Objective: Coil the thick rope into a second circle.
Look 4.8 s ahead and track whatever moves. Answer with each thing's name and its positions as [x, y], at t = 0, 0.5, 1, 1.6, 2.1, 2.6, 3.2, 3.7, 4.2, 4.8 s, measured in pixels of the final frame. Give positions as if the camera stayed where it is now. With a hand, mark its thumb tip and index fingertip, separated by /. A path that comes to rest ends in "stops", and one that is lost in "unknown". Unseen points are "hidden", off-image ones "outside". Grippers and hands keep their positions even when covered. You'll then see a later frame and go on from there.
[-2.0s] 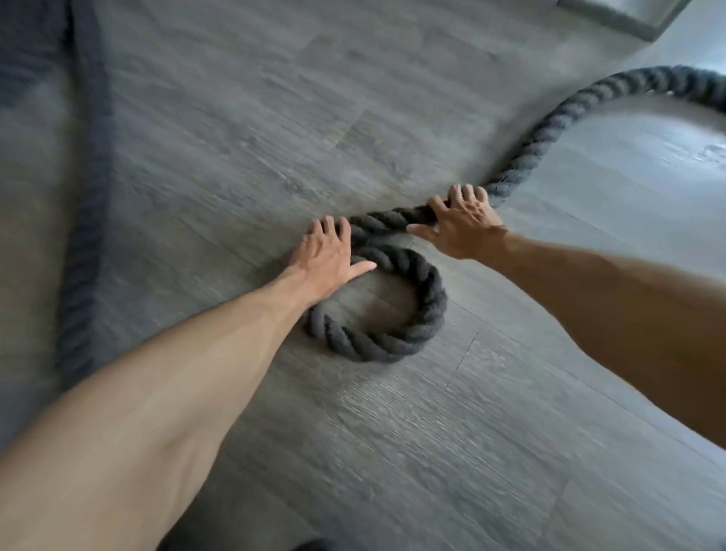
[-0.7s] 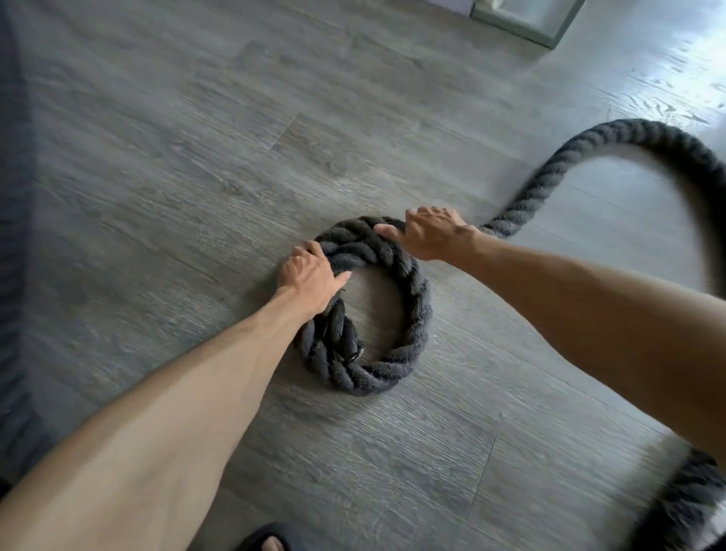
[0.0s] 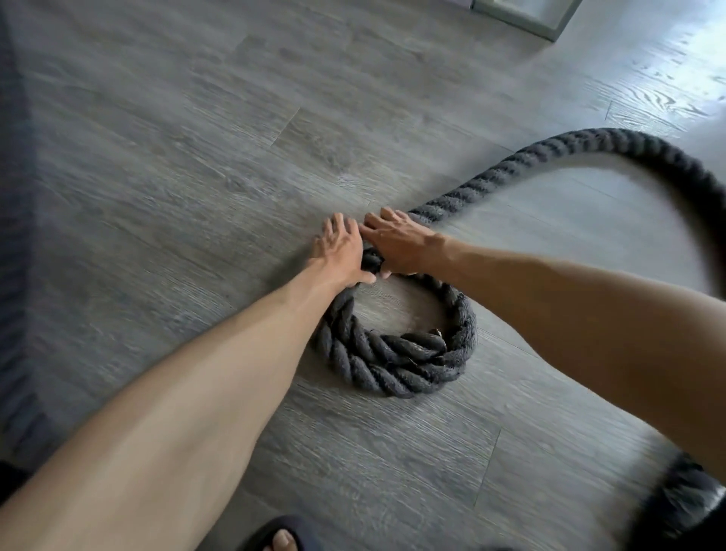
thick dark gray battle rope: [437, 286] [399, 265] [374, 238] [417, 285] [382, 256] [366, 230] [400, 283] [392, 245] [450, 350] [380, 335]
left hand: [375, 277]/[346, 218] [368, 272]/[348, 224] [323, 265]/[283, 220] [371, 272]/[339, 241] [306, 235]/[259, 207] [312, 246]/[256, 203] [361, 281]/[331, 217] [350, 267]/[303, 214] [377, 308]/[359, 233] [336, 277]/[272, 232]
right hand: [380, 278]/[357, 224] [432, 202]/[448, 196] [405, 268]/[411, 215] [416, 214]/[433, 206] [447, 245]/[483, 244] [386, 269]/[435, 209] [431, 249]/[451, 231] [410, 285]/[442, 220] [392, 314]/[407, 233] [424, 295]/[481, 239]

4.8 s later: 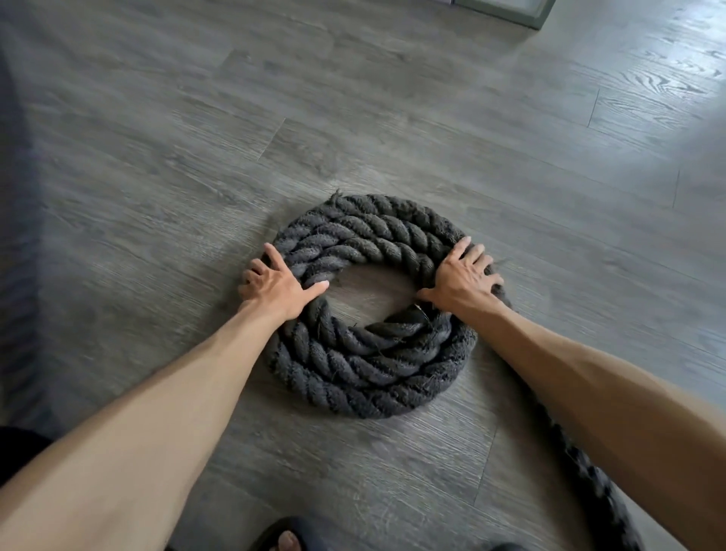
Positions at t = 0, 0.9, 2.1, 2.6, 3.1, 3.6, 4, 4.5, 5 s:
thick dark gray battle rope: [374, 337] [378, 337] [364, 446] [367, 448] [398, 421] [351, 491] [350, 491] [342, 525] outside
left hand: [328, 283]/[264, 243] [323, 280]/[274, 231] [311, 348]/[240, 313] [306, 364]/[237, 333] [303, 370]/[240, 333] [291, 428]/[225, 396] [358, 451]/[379, 346] [313, 471]/[315, 348] [289, 441]/[229, 361]
right hand: [416, 296]/[470, 237] [398, 267]/[434, 237] [395, 369]/[460, 322] [393, 372]/[467, 311] [479, 395]/[538, 389] [403, 460]/[494, 414] [412, 457]/[473, 403] [355, 450]/[404, 377] [384, 477]/[452, 446]

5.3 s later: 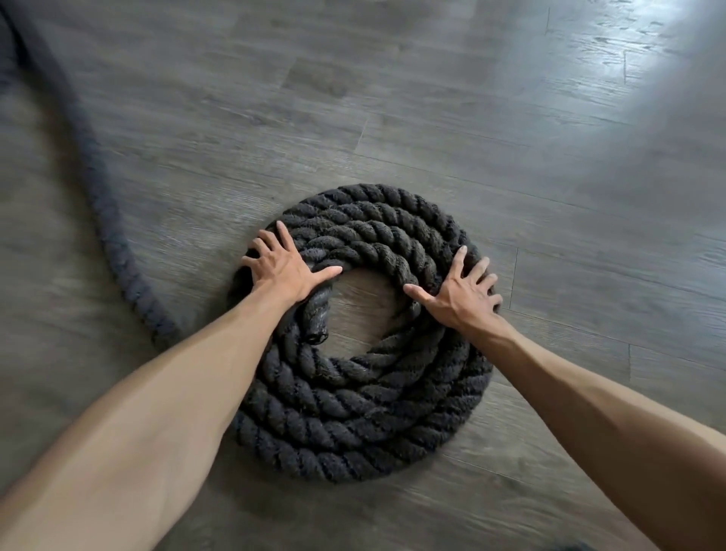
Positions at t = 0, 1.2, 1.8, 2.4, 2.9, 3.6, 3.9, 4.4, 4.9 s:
thick dark gray battle rope: [363, 366] [252, 260] [224, 205] [213, 187] [189, 127] [176, 71] [173, 66] [144, 45] [130, 7]
left hand: [343, 267]/[275, 223] [190, 208]/[117, 229] [157, 192]/[116, 217] [174, 135]/[132, 113] [140, 91]/[91, 112] [129, 81]/[81, 98] [113, 42]/[83, 39] [82, 36]/[57, 38] [84, 15]/[58, 27]
right hand: [405, 284]/[466, 247] [266, 196]/[274, 153] [232, 149]/[222, 115] [243, 144]/[253, 114] [208, 80]/[187, 49] [176, 39]/[187, 15] [176, 44]/[210, 36] [154, 12]/outside outside

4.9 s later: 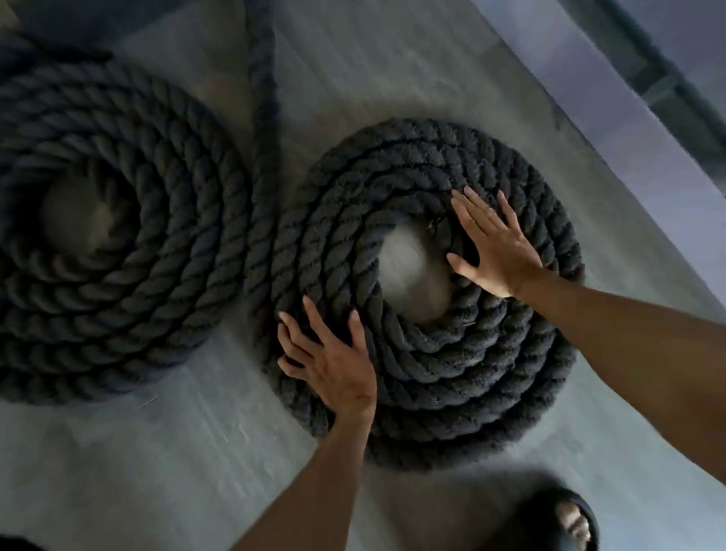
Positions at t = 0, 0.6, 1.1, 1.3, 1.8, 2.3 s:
thick dark gray battle rope: [420, 335] [434, 308] [429, 290] [426, 255] [413, 171] [414, 171]
left hand: [350, 315]/[303, 305] [353, 294]/[320, 286] [381, 207]/[343, 162] [373, 183]/[328, 150] [355, 136]/[307, 121] [337, 89]/[317, 100]
right hand: [447, 253]/[457, 198] [448, 220]/[454, 172] [463, 253]/[498, 225] [464, 206]/[489, 174] [446, 112]/[451, 73] [461, 65]/[462, 73]

